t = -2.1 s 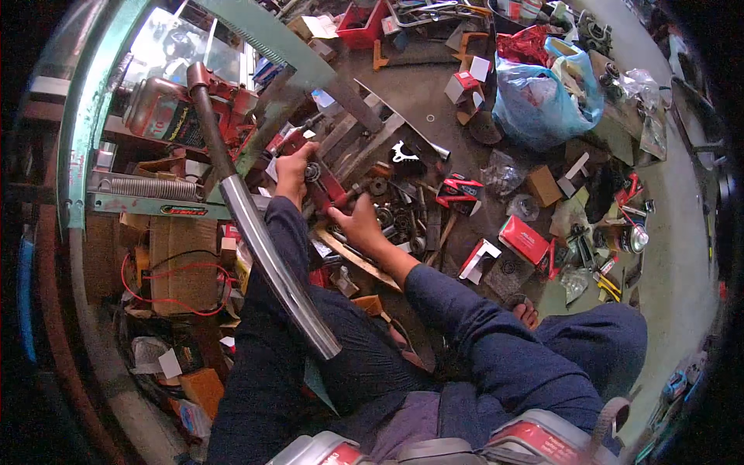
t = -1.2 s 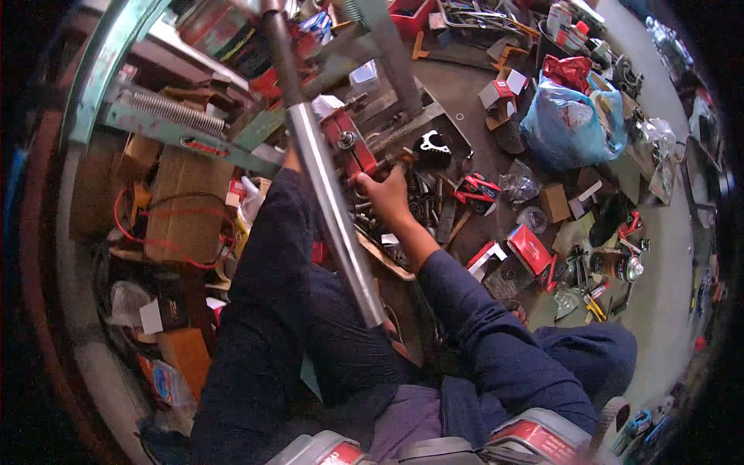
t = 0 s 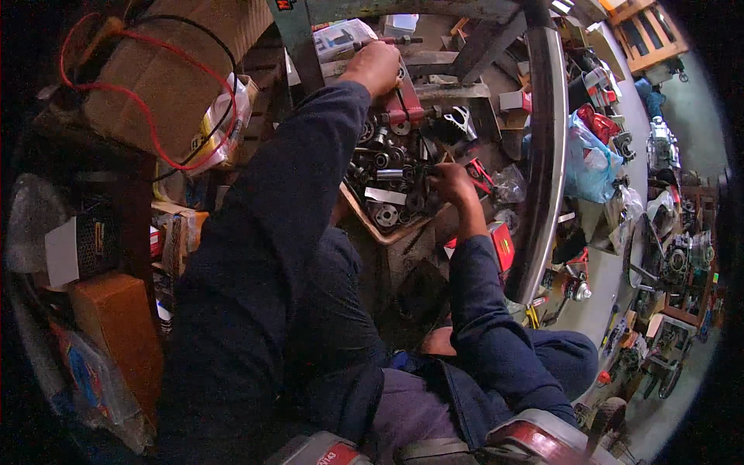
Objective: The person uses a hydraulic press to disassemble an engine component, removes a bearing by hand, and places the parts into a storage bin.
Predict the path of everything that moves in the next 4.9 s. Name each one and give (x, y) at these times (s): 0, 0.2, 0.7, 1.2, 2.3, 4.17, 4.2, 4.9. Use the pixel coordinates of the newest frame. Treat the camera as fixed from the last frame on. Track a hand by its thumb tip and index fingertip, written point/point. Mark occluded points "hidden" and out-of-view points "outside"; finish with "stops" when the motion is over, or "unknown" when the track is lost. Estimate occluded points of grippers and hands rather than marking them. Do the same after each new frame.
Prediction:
short steel push pin: hidden (440, 169) (461, 112) (403, 55) (400, 56) (406, 46) (408, 46) (399, 53)
left hand: (398, 83)/(393, 63) (398, 82)/(397, 62) (394, 68)/(400, 56) (392, 66)/(396, 52) (400, 49)/(406, 35) (390, 55)/(401, 44) (391, 55)/(402, 44) (399, 70)/(397, 52)
right hand: (430, 180)/(434, 170) (429, 180)/(435, 176) (458, 100)/(457, 91) (411, 48)/(424, 43) (410, 46)/(411, 37) (414, 37)/(418, 31) (411, 39)/(416, 33) (441, 89)/(441, 68)

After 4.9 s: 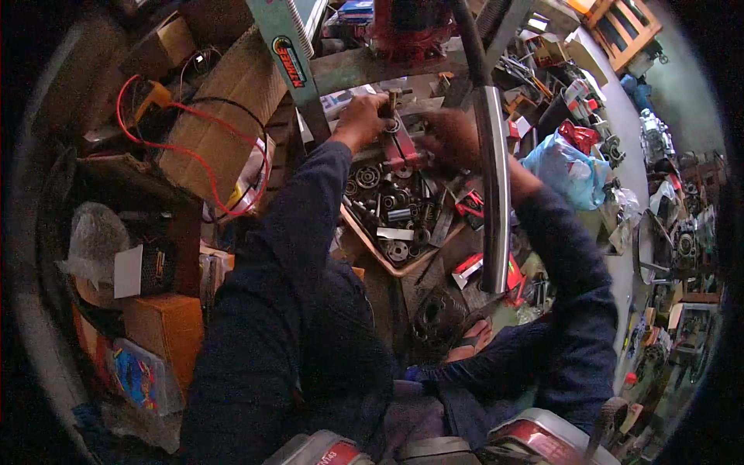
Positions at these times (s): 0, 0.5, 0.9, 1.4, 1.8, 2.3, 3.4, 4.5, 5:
long steel press pump handle: (491, 139) (525, 118) (503, 134) (509, 123) (514, 130) (515, 126) (520, 126) (586, 6) (457, 148)
right hand: (429, 135)/(427, 117) (545, 219)/(552, 194) (526, 261)/(520, 236) (540, 263)/(541, 238) (545, 256)/(554, 239) (545, 245)/(543, 231) (579, 208)/(585, 198) (645, 132)/(659, 109) (448, 176)/(465, 148)

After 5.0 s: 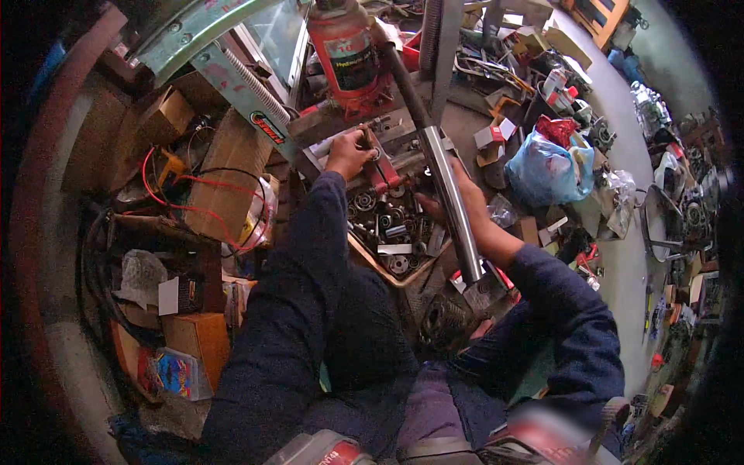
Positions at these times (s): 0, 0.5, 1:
right hand: (427, 194)/(441, 166) (405, 184)/(399, 167) (461, 250)/(465, 232)

